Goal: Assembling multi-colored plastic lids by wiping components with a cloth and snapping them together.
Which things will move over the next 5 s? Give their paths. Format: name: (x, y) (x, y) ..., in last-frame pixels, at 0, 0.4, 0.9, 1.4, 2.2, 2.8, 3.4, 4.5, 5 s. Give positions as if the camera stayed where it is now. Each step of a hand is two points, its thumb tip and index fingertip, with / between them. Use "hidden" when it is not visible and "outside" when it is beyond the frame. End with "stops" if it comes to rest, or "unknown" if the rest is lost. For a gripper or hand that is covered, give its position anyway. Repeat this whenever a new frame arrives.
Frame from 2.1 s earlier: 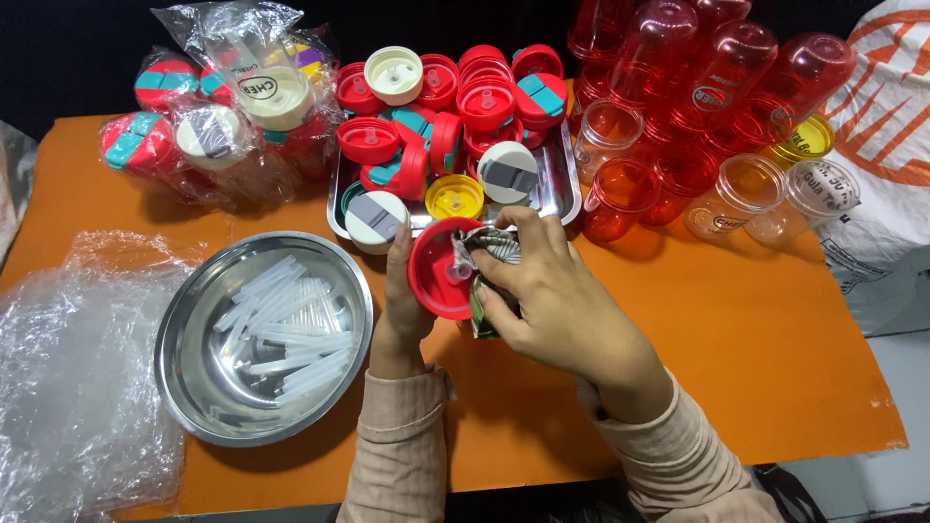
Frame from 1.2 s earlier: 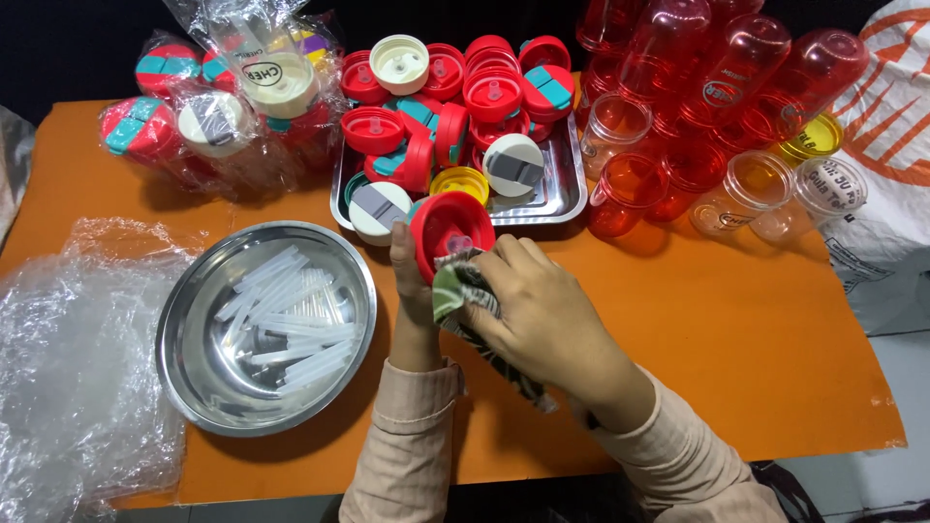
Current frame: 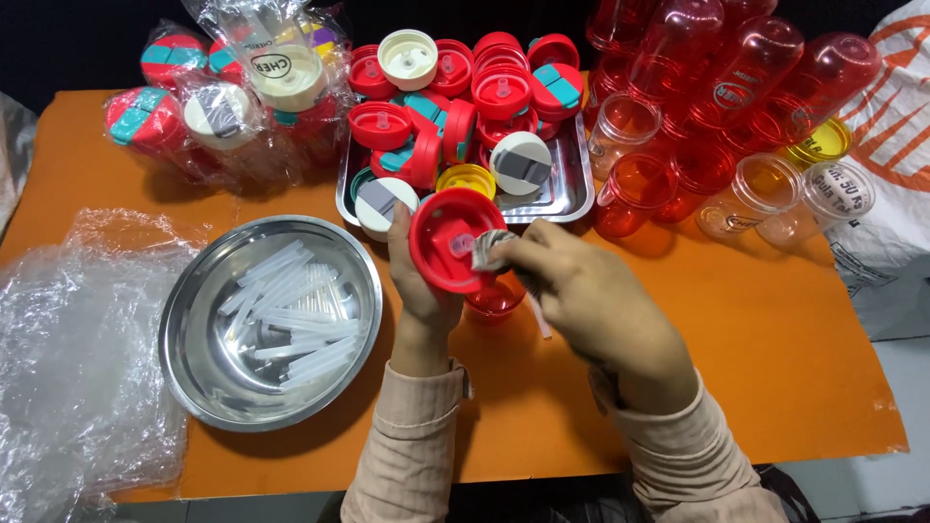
red lid with teal flip top: (458, 241) (462, 242) (454, 229) (465, 230) (455, 218) (455, 228) (474, 246) (497, 241) (491, 221)
green and white patterned cloth: (493, 253) (487, 259) (465, 257) (477, 270) (482, 248) (497, 241) (503, 221) (489, 357) (502, 343)
left hand: (396, 202)/(454, 198) (401, 192)/(481, 187) (395, 211)/(451, 196) (423, 221)/(457, 177) (431, 218)/(446, 169) (435, 220)/(453, 179) (430, 221)/(486, 206) (451, 263)/(501, 196) (466, 248)/(469, 149)
right hand: (519, 272)/(495, 267) (494, 290)/(485, 274) (494, 281)/(458, 275) (465, 291)/(458, 275) (501, 268)/(467, 256) (520, 281)/(487, 263) (529, 268)/(467, 231) (489, 297)/(493, 295) (501, 279)/(470, 234)

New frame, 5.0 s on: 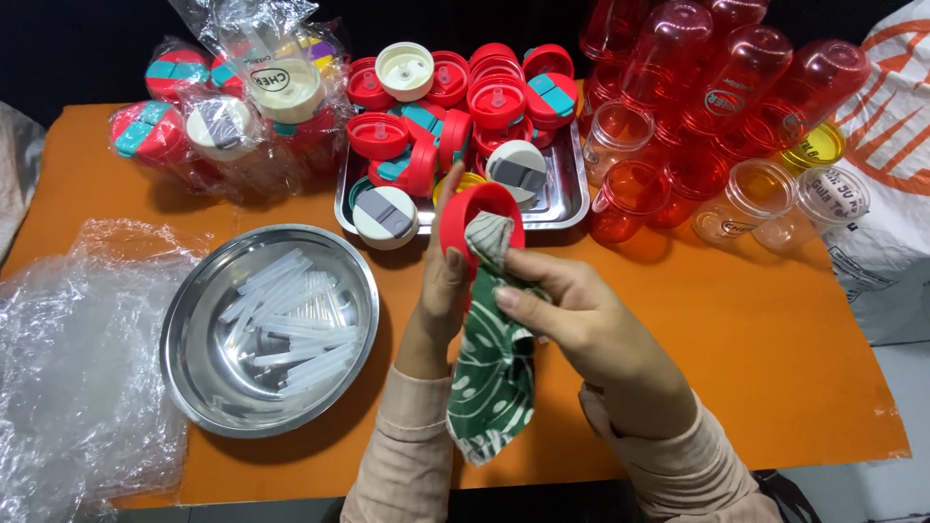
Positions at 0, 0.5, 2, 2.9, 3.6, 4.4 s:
red lid with teal flip top: (481, 228) (478, 233) (472, 238) (484, 265) (482, 252) (505, 242)
green and white patterned cloth: (491, 349) (520, 248) (522, 257) (545, 274) stops
left hand: (455, 255)/(460, 159) (494, 278)/(480, 185) (477, 274)/(423, 181) (453, 303)/(455, 182) (424, 247)/(455, 206) (515, 287)/(477, 202)
right hand: (490, 285)/(459, 241) (532, 230)/(510, 195) (524, 252)/(522, 222) (543, 268)/(531, 256) (539, 272)/(521, 263) (546, 263)/(533, 253)

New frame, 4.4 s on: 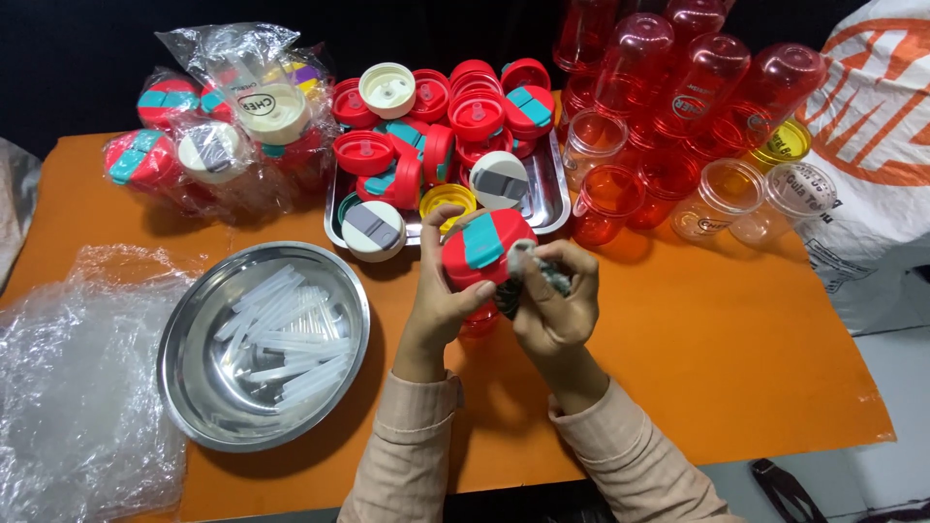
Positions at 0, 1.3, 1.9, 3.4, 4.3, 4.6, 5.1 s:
red lid with teal flip top: (487, 248) (476, 246) (477, 261) (471, 240) (462, 244) (455, 247) (465, 257)
green and white patterned cloth: (527, 276) (524, 281) (520, 276) (510, 282) (515, 278) (513, 279) (518, 274)
left hand: (497, 291)/(459, 211) (471, 288)/(433, 190) (471, 298)/(465, 224) (472, 298)/(451, 198) (407, 251)/(468, 213) (388, 245)/(460, 208) (396, 243)/(457, 200)
right hand: (526, 266)/(513, 257) (511, 270)/(502, 274) (539, 265)/(532, 258) (510, 293)/(488, 288) (524, 273)/(504, 272) (518, 280)/(495, 277) (527, 277)/(508, 272)

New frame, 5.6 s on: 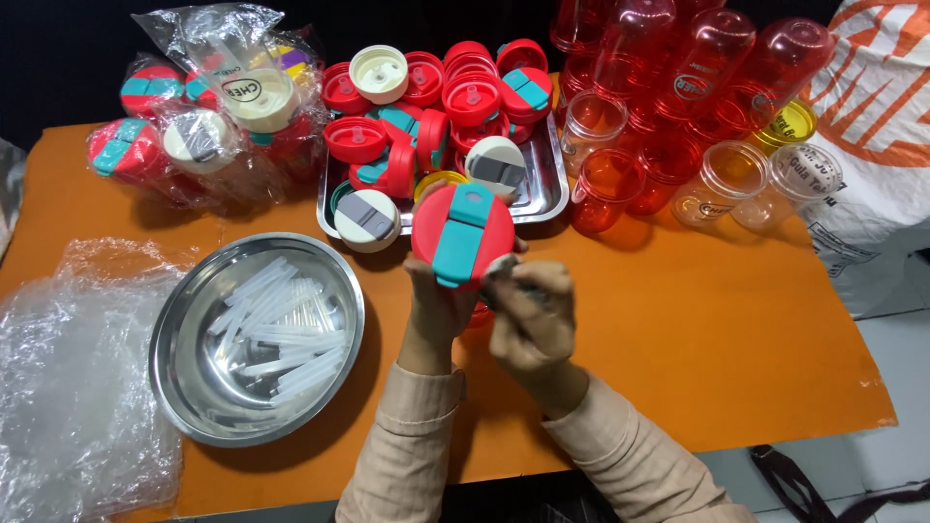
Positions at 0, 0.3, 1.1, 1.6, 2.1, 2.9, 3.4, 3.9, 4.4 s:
red lid with teal flip top: (462, 234) (452, 248) (460, 276) (457, 277) (463, 268) (457, 262) (473, 269) (456, 268) (463, 250)
green and white patterned cloth: (513, 280) (511, 278) (524, 279) (517, 264) (500, 245) (489, 259) (497, 249) (489, 257) (475, 259)
left hand: (385, 252)/(492, 214) (382, 226)/(474, 200) (417, 232)/(499, 224) (406, 239)/(484, 226) (414, 254)/(475, 217) (406, 265)/(459, 209) (463, 269)/(497, 221) (400, 267)/(460, 214) (473, 298)/(449, 201)
right hand: (507, 289)/(490, 284) (514, 283)/(495, 272) (534, 277)/(520, 275) (533, 268)/(517, 267) (519, 257)/(494, 257) (492, 279)/(469, 269) (498, 272)/(477, 257) (494, 275)/(472, 268) (475, 305)/(473, 260)

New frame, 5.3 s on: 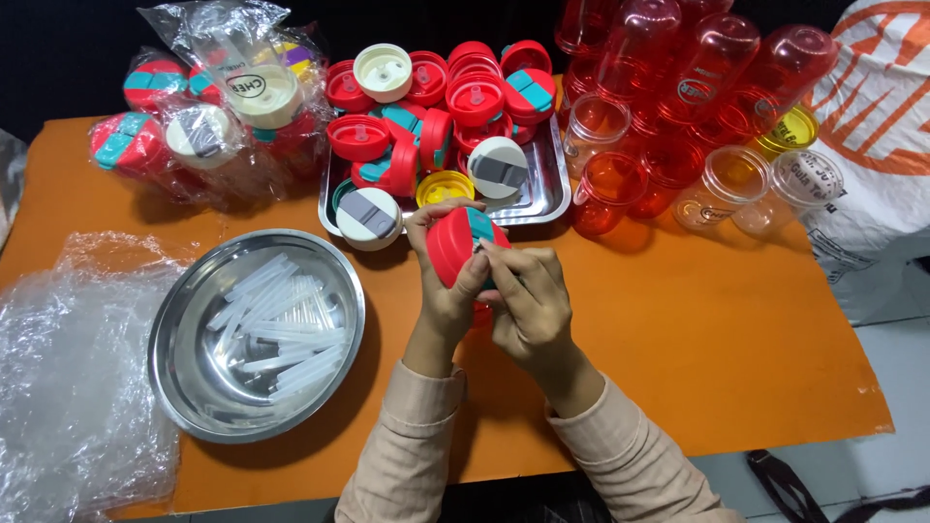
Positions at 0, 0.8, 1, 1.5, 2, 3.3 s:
green and white patterned cloth: (482, 251) (486, 270) (500, 268) (506, 260) (516, 260) (498, 257)
left hand: (482, 259)/(446, 210) (444, 273)/(441, 198) (448, 278)/(431, 204) (455, 264)/(429, 204) (463, 257)/(440, 204) (432, 245)/(428, 207)
right hand: (480, 291)/(482, 254) (492, 276)/(491, 270) (492, 283)/(481, 263) (482, 279)/(472, 251) (496, 264)/(487, 261) (481, 273)/(472, 254)

